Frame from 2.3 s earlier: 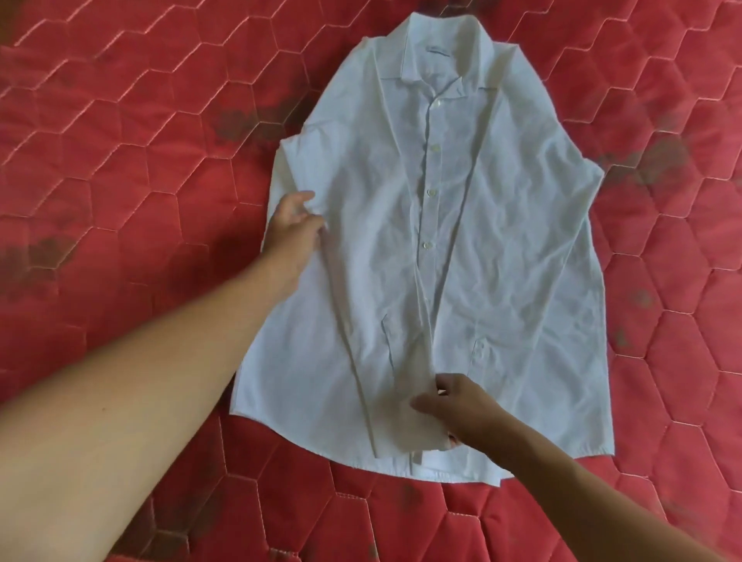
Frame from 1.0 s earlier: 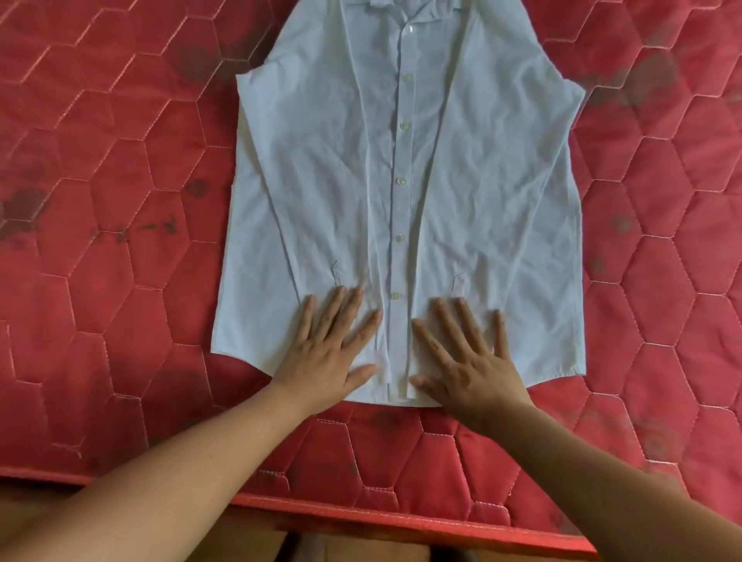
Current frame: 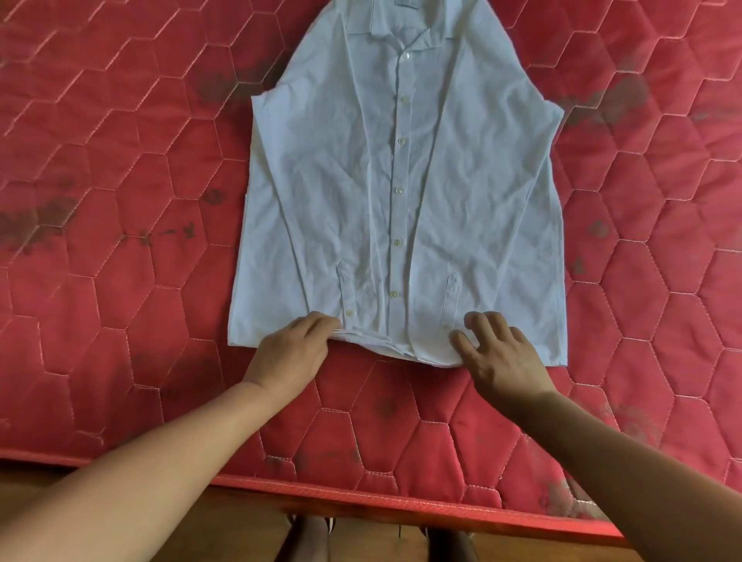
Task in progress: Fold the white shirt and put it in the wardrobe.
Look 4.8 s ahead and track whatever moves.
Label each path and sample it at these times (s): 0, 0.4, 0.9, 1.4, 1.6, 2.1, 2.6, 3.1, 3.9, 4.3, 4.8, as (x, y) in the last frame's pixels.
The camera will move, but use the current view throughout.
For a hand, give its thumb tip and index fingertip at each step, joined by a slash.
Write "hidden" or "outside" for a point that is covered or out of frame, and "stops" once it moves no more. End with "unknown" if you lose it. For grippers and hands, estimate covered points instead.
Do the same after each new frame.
white button-up shirt: (400, 191) (398, 212) (406, 145) (404, 144) (397, 200) (393, 273) (390, 266) (389, 266) (385, 227) stops
left hand: (316, 344)/(332, 329) (315, 386)/(338, 372) (308, 81)/(329, 22) (329, 248)/(345, 234) (323, 321)/(336, 308) (368, 261)/(363, 205) (349, 252)/(350, 201) (333, 235)/(341, 193) (318, 120)/(327, 110) (315, 138)/(308, 99) (355, 168)/(346, 116)
right hand: (488, 357)/(461, 334) (467, 389)/(460, 384) (502, 101)/(494, 59) (460, 248)/(433, 225) (462, 317)/(437, 298) (451, 274)/(452, 226) (448, 231)/(458, 227) (458, 229)/(465, 209) (464, 125)/(447, 108) (456, 132)/(448, 96) (466, 126)/(471, 92)

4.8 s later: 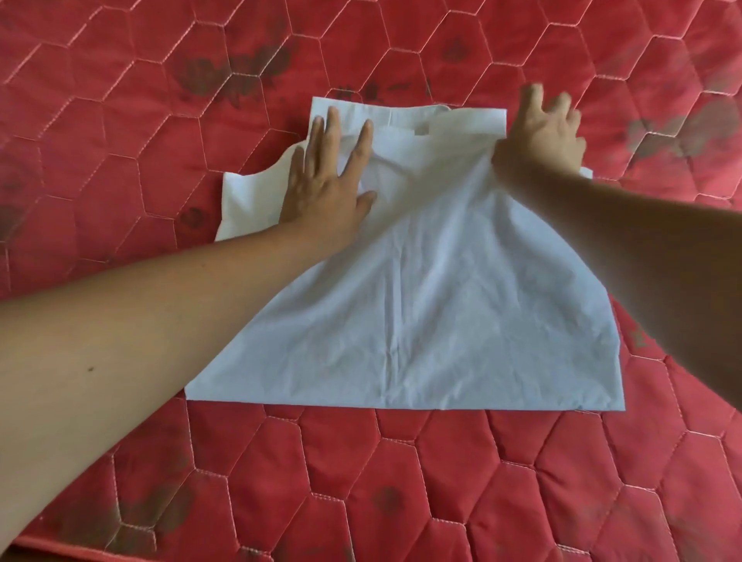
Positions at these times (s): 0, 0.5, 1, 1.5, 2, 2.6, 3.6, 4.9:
white button-up shirt: (406, 267) (406, 256) (403, 256) (405, 270) (403, 277) (395, 359) (399, 347) (496, 359)
left hand: (371, 193)/(364, 129) (383, 217)/(374, 161) (363, 210)/(362, 157) (345, 319)/(344, 273) (226, 352)/(202, 333) (280, 351)/(266, 291) (252, 342)/(203, 300) (431, 392)/(413, 350)
right hand: (515, 151)/(524, 106) (415, 218)/(431, 159) (429, 230)/(444, 173) (421, 343)/(428, 288) (566, 373)/(591, 367) (511, 382)/(543, 328) (372, 399)/(381, 331) (536, 387)/(559, 369)

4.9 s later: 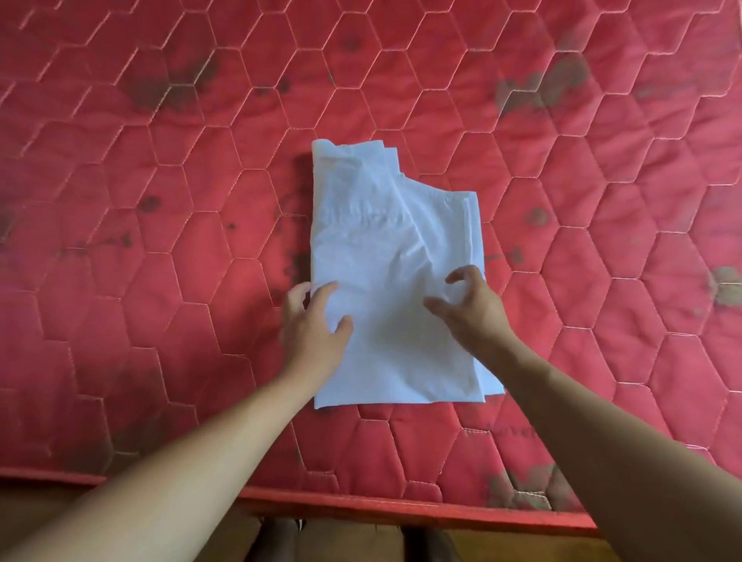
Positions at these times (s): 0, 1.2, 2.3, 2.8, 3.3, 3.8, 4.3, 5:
white button-up shirt: (397, 284) (401, 283) (399, 282) (395, 285) (365, 292) (338, 302) (312, 301) (286, 303)
left hand: (347, 316)/(334, 287) (357, 291)/(349, 248) (346, 306)/(329, 262) (345, 265)/(354, 252) (298, 257)/(294, 230) (250, 333)/(246, 323) (258, 353)/(261, 336) (203, 313)/(213, 300)
right hand: (428, 301)/(447, 285) (399, 284)/(410, 239) (439, 290)/(470, 254) (430, 288)/(438, 280) (421, 320)/(412, 314) (376, 354)/(374, 344) (377, 259)/(400, 228) (364, 241)/(370, 238)

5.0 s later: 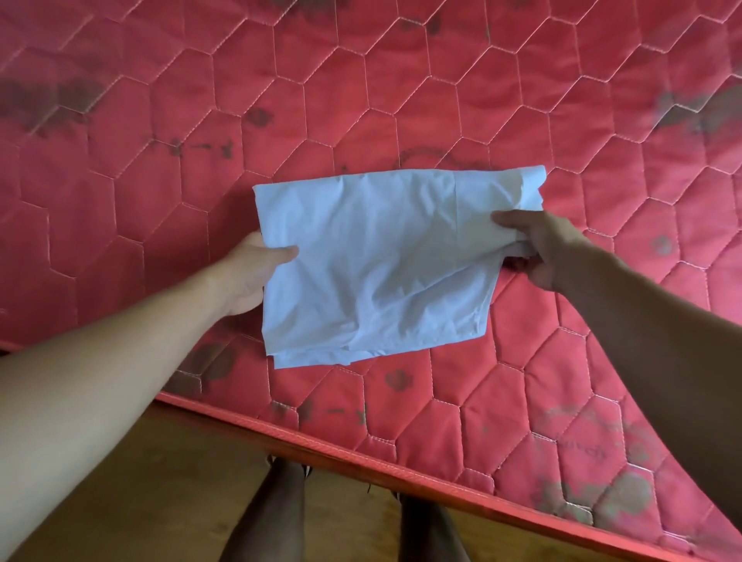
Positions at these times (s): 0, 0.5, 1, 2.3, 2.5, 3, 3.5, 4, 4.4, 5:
white button-up shirt: (388, 264) (376, 246) hidden hidden hidden hidden hidden hidden hidden hidden
left hand: (299, 252)/(310, 241) (221, 222)/(247, 207) unknown
right hand: (490, 223)/(494, 220) (546, 208)/(538, 197) unknown

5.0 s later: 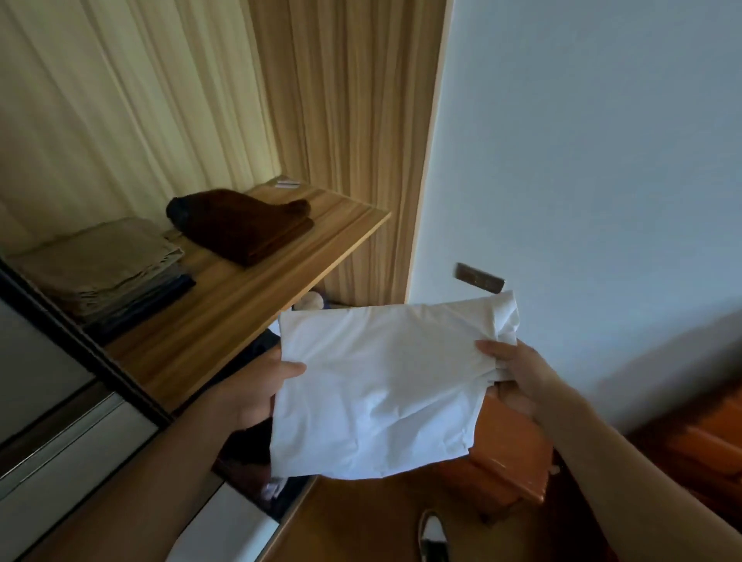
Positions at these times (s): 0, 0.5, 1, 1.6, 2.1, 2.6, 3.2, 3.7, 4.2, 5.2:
white button-up shirt: (385, 385) (329, 286) (289, 226) (254, 201) (259, 211) (258, 219) (257, 212) (262, 209) (259, 217) (255, 216)
left hand: (311, 365)/(319, 347) (272, 305)/(270, 300) (261, 264)/(254, 265) (264, 230)/(247, 237) (243, 229)/(246, 231) (225, 225)/(223, 213) (237, 234)/(223, 221) (250, 237)/(243, 222) (205, 212)/(200, 199) (250, 229)/(229, 226)
right hand: (473, 348)/(472, 336) (368, 228)/(365, 224) (296, 171)/(288, 162) (208, 166)/(194, 151) (243, 181)/(255, 186) (270, 201)/(260, 192) (260, 185)/(261, 187) (285, 209)/(270, 204) (260, 193)/(245, 187) (259, 220)/(252, 207)

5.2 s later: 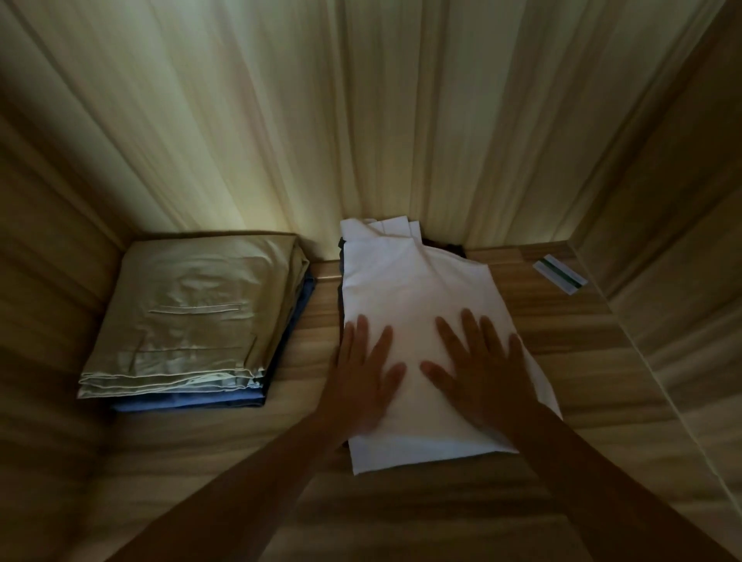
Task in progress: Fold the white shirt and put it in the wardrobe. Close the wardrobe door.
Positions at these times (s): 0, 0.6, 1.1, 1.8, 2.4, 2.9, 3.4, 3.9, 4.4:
white button-up shirt: (429, 348) (383, 426) (383, 426) (383, 426) (383, 426) (383, 426) (383, 426) hidden hidden
left hand: (401, 365)/(385, 324) (309, 492)/(291, 513) outside unknown
right hand: (428, 363)/(445, 315) (413, 501)/(433, 442) unknown

